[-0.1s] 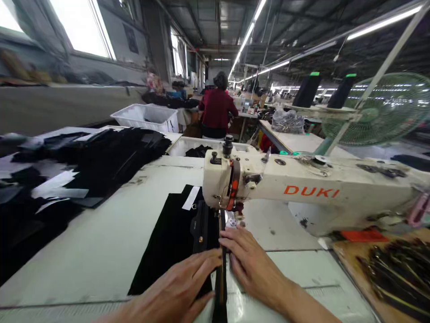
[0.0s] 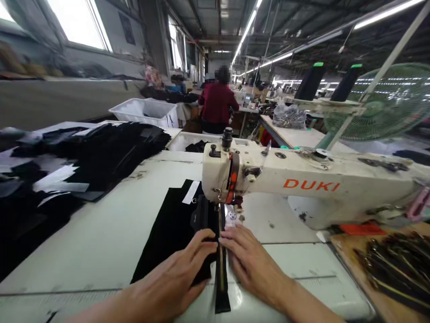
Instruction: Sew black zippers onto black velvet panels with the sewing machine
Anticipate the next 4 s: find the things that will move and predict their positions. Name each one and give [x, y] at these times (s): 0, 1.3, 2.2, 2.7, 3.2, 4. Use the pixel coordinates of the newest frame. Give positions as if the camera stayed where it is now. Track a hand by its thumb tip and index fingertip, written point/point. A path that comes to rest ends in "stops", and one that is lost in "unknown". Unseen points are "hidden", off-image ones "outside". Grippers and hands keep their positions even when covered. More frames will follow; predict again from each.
black velvet panel with leather trim and white label: [175, 233] [178, 230] [180, 221] [181, 207] [182, 204] [183, 192]
black zipper with gold teeth: [222, 251] [222, 239] [220, 236] [218, 225] [218, 217] [218, 213]
left hand: [199, 280]/[223, 255] [199, 259]/[218, 259] [203, 252]/[229, 245] [200, 251]/[225, 228] [201, 254]/[221, 232] [204, 240]/[222, 217]

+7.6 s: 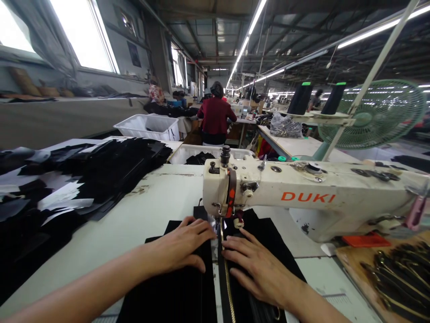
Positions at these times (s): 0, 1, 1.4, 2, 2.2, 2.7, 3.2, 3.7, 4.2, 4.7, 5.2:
black velvet panel with leather trim and white label: [263, 262] hidden hidden [263, 264] [261, 259] [261, 260] [261, 258] [261, 257] [260, 251] stops
black zipper with gold teeth: [226, 274] hidden hidden [221, 271] [220, 267] [220, 265] [220, 262] [221, 261] [221, 255] [222, 252] [222, 256]
plain black velvet panel: [171, 278] [175, 285] [183, 275] [175, 265] [177, 259] [178, 259] [179, 256] [179, 256] [180, 252] [182, 249] [181, 253]
left hand: [210, 272]/[221, 241] [204, 239]/[208, 245] [215, 242]/[226, 238] [216, 283]/[223, 244] [215, 271]/[220, 238] [216, 281]/[223, 241] [217, 279]/[225, 237] [217, 280]/[223, 240] [218, 274]/[223, 236] [218, 263]/[223, 230] [218, 259]/[222, 228]

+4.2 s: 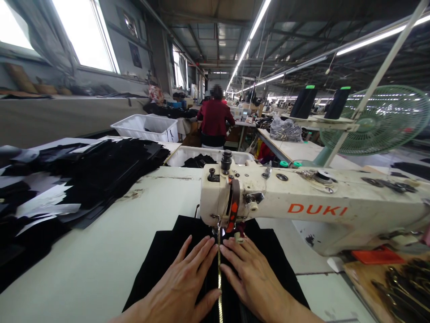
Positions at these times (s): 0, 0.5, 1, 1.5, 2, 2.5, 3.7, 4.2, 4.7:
black velvet panel with leather trim and white label: [263, 269] [264, 265] [265, 267] [276, 296] [277, 300] [275, 298] [277, 303] [271, 295] [266, 270]
black zipper with gold teeth: [220, 274] [220, 269] [220, 273] [223, 287] [222, 291] [221, 290] [222, 291] [220, 279] [219, 260]
plain black velvet panel: [173, 269] [176, 265] [175, 270] [165, 294] [160, 305] [156, 310] [162, 304] [165, 287] [167, 271]
left hand: [215, 296]/[222, 250] [216, 282]/[222, 243] [215, 277]/[221, 241] outside outside/[208, 318] outside outside unknown
right hand: [223, 266]/[218, 249] [224, 259]/[218, 243] [225, 255]/[218, 239] outside outside outside outside outside [228, 304]/[219, 310]

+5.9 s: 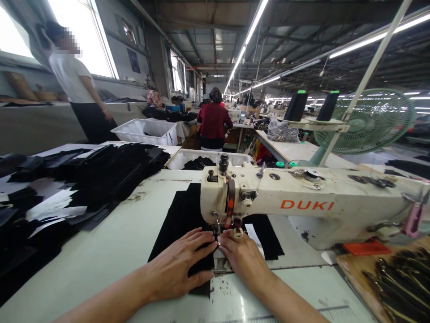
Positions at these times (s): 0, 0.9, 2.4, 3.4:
plain black velvet panel: [183, 226] [183, 230] [182, 220] [181, 217]
left hand: [209, 276]/[220, 245] [213, 280]/[223, 248] [207, 262]/[219, 240] [210, 255]/[218, 235]
right hand: [223, 247]/[216, 243] [229, 232]/[222, 229] [224, 248]/[215, 238] [225, 242]/[219, 240]

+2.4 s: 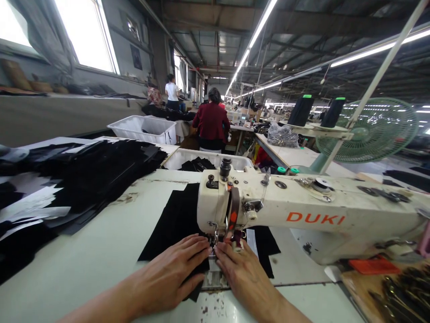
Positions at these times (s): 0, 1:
left hand: [202, 276]/[216, 251] [205, 267]/[215, 244]

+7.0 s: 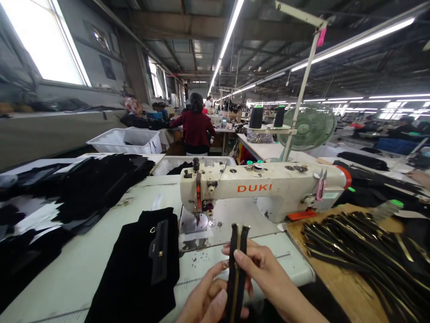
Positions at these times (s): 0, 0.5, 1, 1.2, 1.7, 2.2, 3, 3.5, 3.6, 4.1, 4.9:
black zipper with gold teeth: [236, 274] [208, 269] [205, 269] [206, 266] [204, 261] [204, 262] [204, 262] [204, 260] [204, 259] [203, 254] [204, 250]
black velvet panel with leather trim and white label: [140, 267] [140, 267] [140, 267] [145, 263] [167, 262] [165, 262] [167, 261] [168, 258] [168, 258] [169, 252] [170, 248]
right hand: [235, 258]/[228, 274] [204, 247]/[211, 259] [205, 243]/[205, 235] [203, 243]/[201, 245] [201, 259]/[198, 241] [201, 258]/[196, 242] [200, 255]/[197, 241] [201, 257]/[196, 243] [203, 251]/[197, 242] [203, 239]/[198, 226] [207, 236]/[199, 225]

